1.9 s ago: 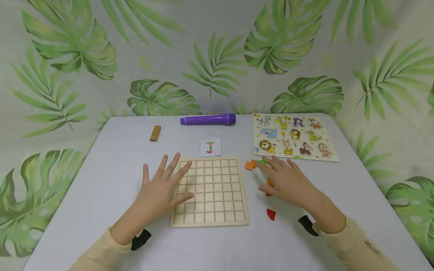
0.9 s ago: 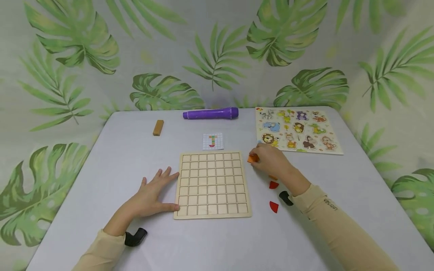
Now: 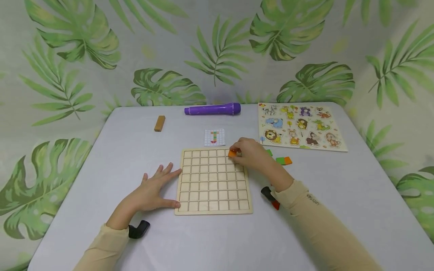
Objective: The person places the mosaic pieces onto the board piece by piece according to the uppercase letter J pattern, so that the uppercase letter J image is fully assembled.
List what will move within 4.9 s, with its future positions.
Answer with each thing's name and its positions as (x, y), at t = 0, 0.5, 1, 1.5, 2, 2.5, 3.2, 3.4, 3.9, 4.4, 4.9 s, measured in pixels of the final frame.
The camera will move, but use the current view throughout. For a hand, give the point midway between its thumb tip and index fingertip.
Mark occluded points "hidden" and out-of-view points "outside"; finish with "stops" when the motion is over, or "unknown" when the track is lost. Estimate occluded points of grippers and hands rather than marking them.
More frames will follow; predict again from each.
orange square tile: (232, 154) (211, 157) (205, 160) stops
right hand: (234, 155) (214, 157) (208, 159) (206, 161) (207, 160) (207, 160) (232, 152) (242, 150) (274, 153) (287, 161) (292, 161)

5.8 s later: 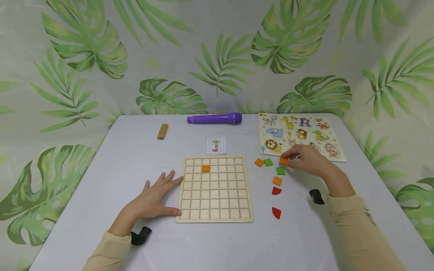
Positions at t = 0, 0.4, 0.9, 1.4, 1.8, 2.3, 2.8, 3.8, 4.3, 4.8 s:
orange square tile: (283, 160) (273, 158) (261, 159) (248, 159) (238, 160) (226, 167) stops
right hand: (285, 161) (275, 159) (264, 158) (250, 159) (241, 160) (228, 166) (225, 168) (232, 165) (249, 160) (263, 159)

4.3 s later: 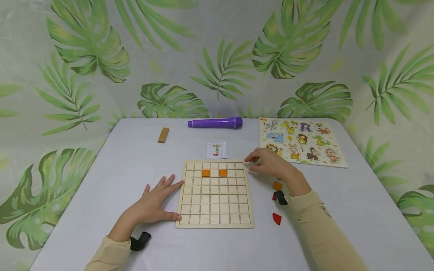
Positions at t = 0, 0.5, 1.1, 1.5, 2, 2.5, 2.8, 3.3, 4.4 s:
green square tile: (268, 166) (268, 166) (268, 167) (269, 167) (269, 168) (269, 167) (266, 165) (254, 164) (221, 170)
right hand: (249, 165) (264, 164) (270, 166) (270, 167) (270, 168) (271, 167) (268, 166) (257, 165) (224, 170)

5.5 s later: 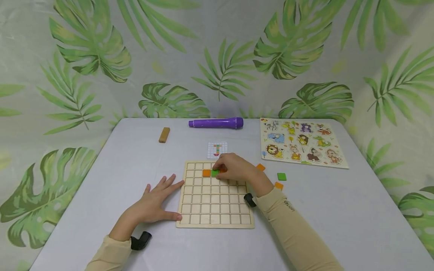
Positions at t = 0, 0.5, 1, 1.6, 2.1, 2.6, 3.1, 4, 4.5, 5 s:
orange square tile: (261, 167) (261, 167) (261, 167) (261, 167) (261, 167) (261, 167) (259, 168) (258, 165) (251, 164) (243, 168)
right hand: (217, 173) (222, 172) (234, 170) (251, 166) (267, 167) (264, 168) (261, 168) (258, 166) (252, 165) (244, 168)

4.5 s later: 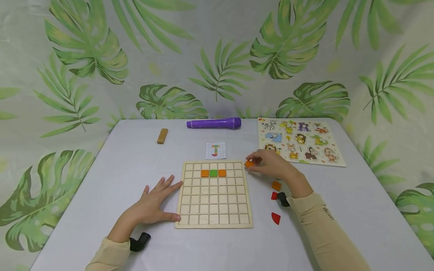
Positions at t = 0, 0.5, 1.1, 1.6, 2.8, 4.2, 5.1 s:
orange square tile: (249, 164) (241, 168) (229, 173) (221, 178) (214, 181) stops
right hand: (250, 165) (242, 168) (231, 174) (223, 178) (216, 181) (218, 181) (245, 172)

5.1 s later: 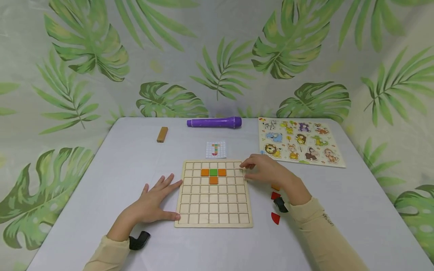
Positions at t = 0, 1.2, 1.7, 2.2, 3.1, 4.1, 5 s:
green square tile: hidden (279, 175) (280, 175) (280, 175) (269, 171) (247, 171) (229, 181)
right hand: (245, 172) (281, 175) (281, 175) (280, 176) (271, 172) (249, 171) (230, 181)

